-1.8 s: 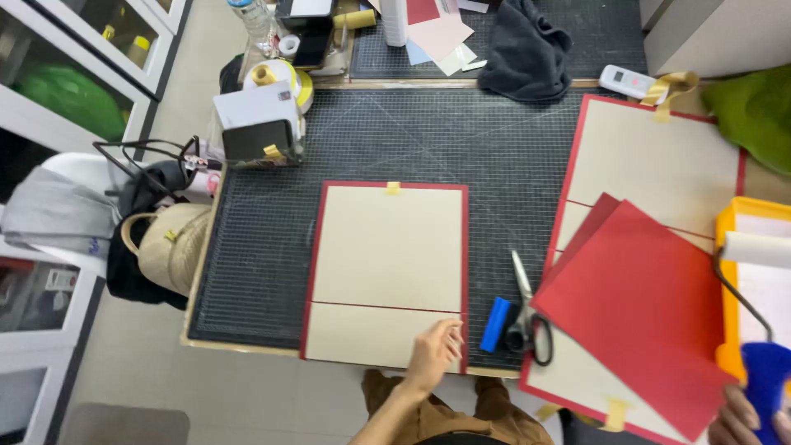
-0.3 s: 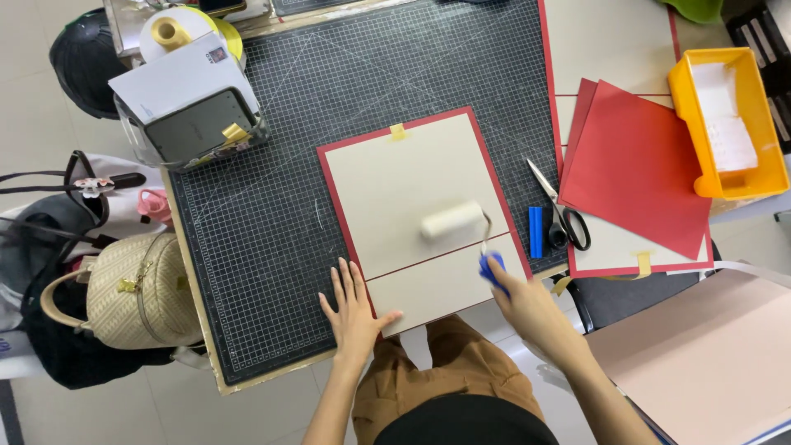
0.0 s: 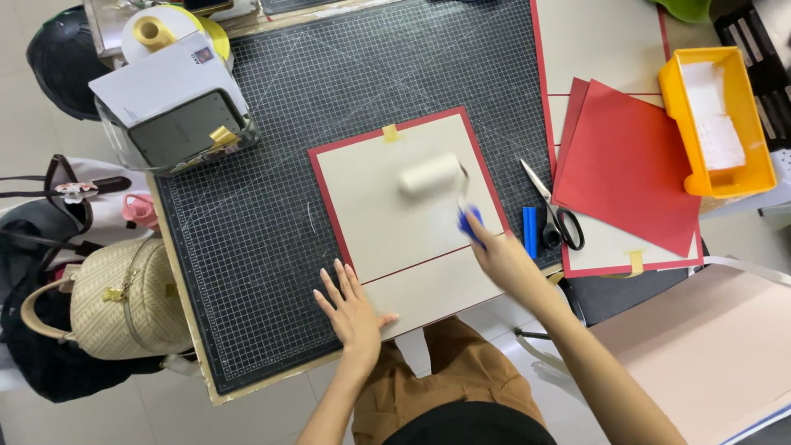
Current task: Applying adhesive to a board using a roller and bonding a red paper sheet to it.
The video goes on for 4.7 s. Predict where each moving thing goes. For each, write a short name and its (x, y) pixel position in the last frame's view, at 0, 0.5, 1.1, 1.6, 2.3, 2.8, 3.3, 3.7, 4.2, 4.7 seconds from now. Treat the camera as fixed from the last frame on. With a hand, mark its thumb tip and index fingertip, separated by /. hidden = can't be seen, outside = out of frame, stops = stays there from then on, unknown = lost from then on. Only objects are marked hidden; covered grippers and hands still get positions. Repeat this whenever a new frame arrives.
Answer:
paint roller with blue handle: (468, 216) (506, 287) (498, 258) (528, 299) (529, 287) (530, 283) (509, 225) (509, 219) (494, 189) (485, 166)
right hand: (475, 246)/(464, 214) (515, 322)/(502, 285) (505, 289)/(498, 256) (536, 331)/(529, 295) (535, 318)/(529, 280) (538, 314)/(530, 278) (517, 251)/(507, 219) (515, 244)/(507, 214) (503, 215)/(495, 183) (492, 189)/(483, 158)

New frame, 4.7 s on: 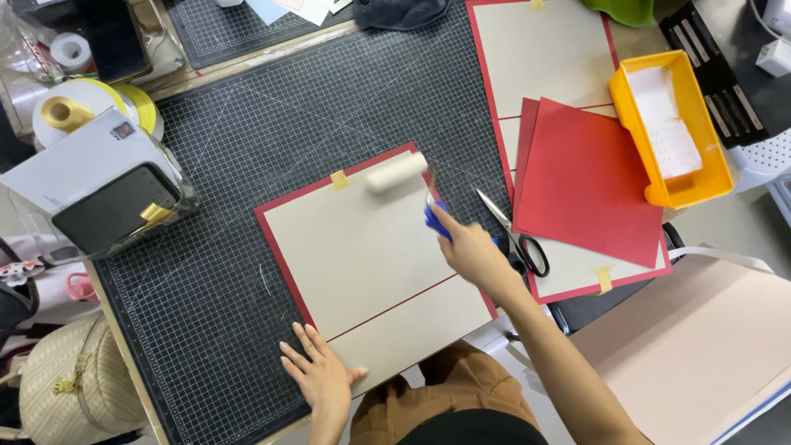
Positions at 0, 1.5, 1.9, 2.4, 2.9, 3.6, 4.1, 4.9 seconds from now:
paint roller with blue handle: (435, 211) (433, 192) (440, 205) (429, 186) (438, 234) (444, 291) (428, 312) (411, 347)
right hand: (444, 236)/(432, 202) (443, 214)/(429, 186) (454, 231)/(438, 198) (438, 209)/(427, 179) (445, 259)/(435, 223) (455, 320)/(441, 285) (436, 343)/(425, 306) (418, 390)/(405, 343)

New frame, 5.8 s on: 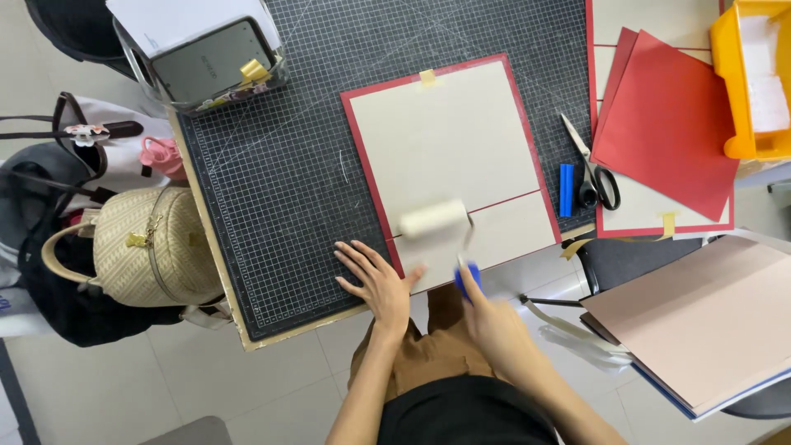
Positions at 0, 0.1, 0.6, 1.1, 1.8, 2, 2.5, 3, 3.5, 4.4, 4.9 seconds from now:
paint roller with blue handle: (466, 271) (448, 235) (438, 243) (452, 295) (450, 293) (423, 208) (418, 194) (434, 241) (432, 222) (405, 129) (417, 159)
right hand: (466, 306)/(460, 262) (452, 273)/(444, 227) (446, 284)/(434, 233) (452, 334)/(443, 288) (453, 331)/(446, 289) (425, 245)/(419, 203) (420, 231)/(414, 190) (436, 278)/(430, 237) (434, 258)/(428, 217) (406, 162)/(400, 126) (422, 191)/(410, 151)

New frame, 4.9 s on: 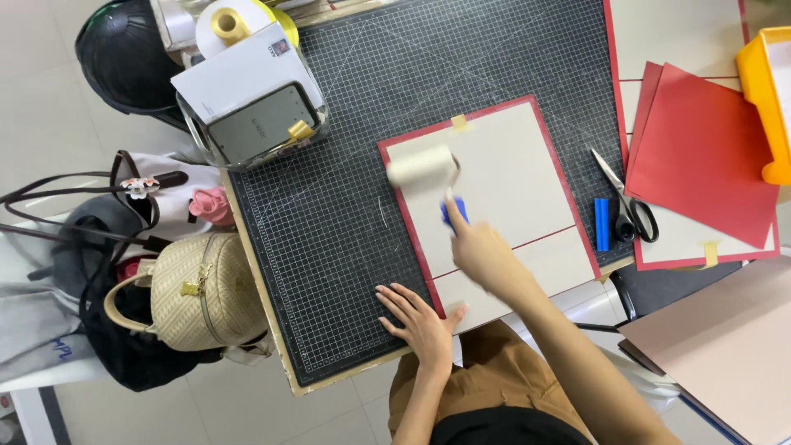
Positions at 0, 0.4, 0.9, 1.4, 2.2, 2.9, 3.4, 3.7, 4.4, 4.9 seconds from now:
paint roller with blue handle: (452, 205) (458, 226) (440, 180) (517, 312) (546, 325) (555, 280) (549, 174) (590, 276) (575, 261) (598, 303)
right hand: (459, 237)/(445, 197) (463, 260)/(452, 220) (449, 210)/(433, 180) (515, 349)/(510, 311) (555, 363)/(550, 325) (558, 312)/(551, 274) (551, 199)/(546, 167) (591, 305)/(586, 267) (573, 294)/(577, 259) (602, 335)/(600, 301)

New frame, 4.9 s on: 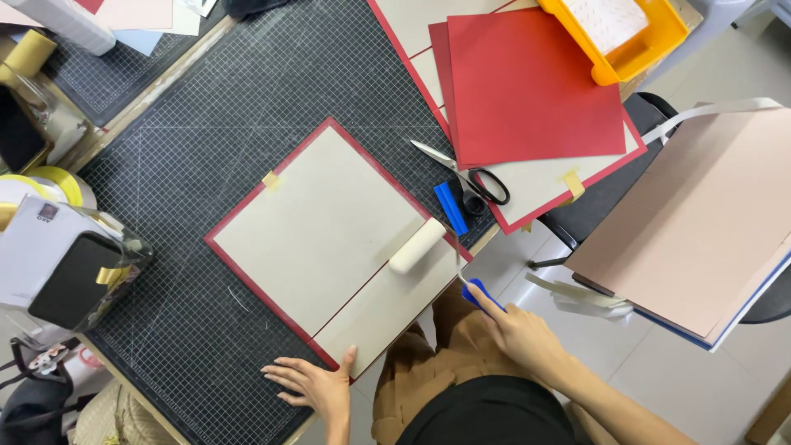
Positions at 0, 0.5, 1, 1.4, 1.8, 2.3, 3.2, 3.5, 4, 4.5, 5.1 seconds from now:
paint roller with blue handle: (471, 289) (410, 229) (407, 231) (395, 217) (369, 193) (355, 182) (376, 114) (360, 120) (377, 97) (386, 94) (342, 130)
left hand: (356, 349)/(277, 363) (356, 349)/(276, 363) (355, 351)/(276, 364) (356, 350)/(277, 363) (357, 350)/(277, 365) (358, 351)/(277, 366) (344, 362)/(336, 394) (346, 360)/(337, 390) (345, 361)/(333, 388) (346, 359)/(335, 385) (346, 357)/(335, 382)
right hand: (484, 319)/(471, 286) (424, 259)/(407, 225) (426, 262)/(405, 224) (407, 244)/(389, 209) (389, 222)/(366, 191) (371, 209)/(352, 181) (404, 101)/(376, 111) (388, 110)/(358, 118) (406, 85)/(376, 94) (416, 80)/(382, 89) (367, 118)/(338, 129)

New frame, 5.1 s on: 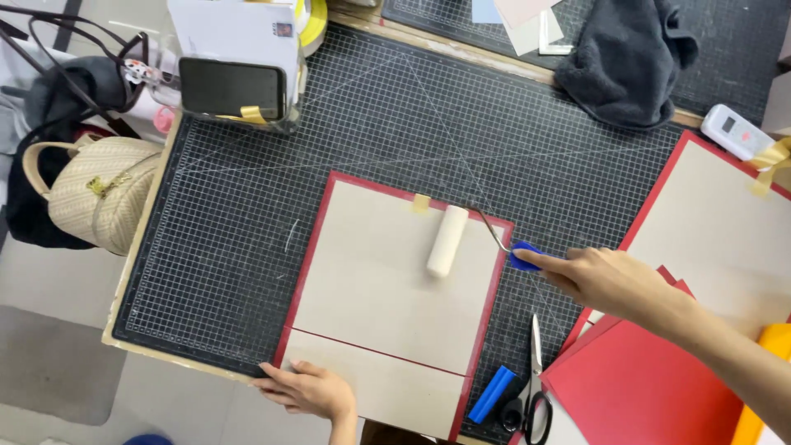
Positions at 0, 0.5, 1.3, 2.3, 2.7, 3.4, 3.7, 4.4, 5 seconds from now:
paint roller with blue handle: (519, 255) (489, 241) (416, 223) (541, 286) (389, 330) (320, 292) (320, 291) (329, 234) (309, 327)
left hand: (293, 364)/(263, 367) (296, 363)/(266, 365) (295, 365)/(265, 367) (297, 362)/(265, 359) (267, 367)/(226, 370) (304, 366)/(283, 381) (311, 367)/(287, 380) (313, 371)/(292, 388) (307, 367)/(295, 383)
right hand: (548, 278)/(517, 249) (513, 263)/(487, 235) (434, 239)/(412, 215) (567, 337)/(573, 269) (363, 394)/(399, 347) (298, 335)/(323, 295) (297, 333)/(325, 296) (310, 274)/(337, 237) (280, 377)/(313, 332)

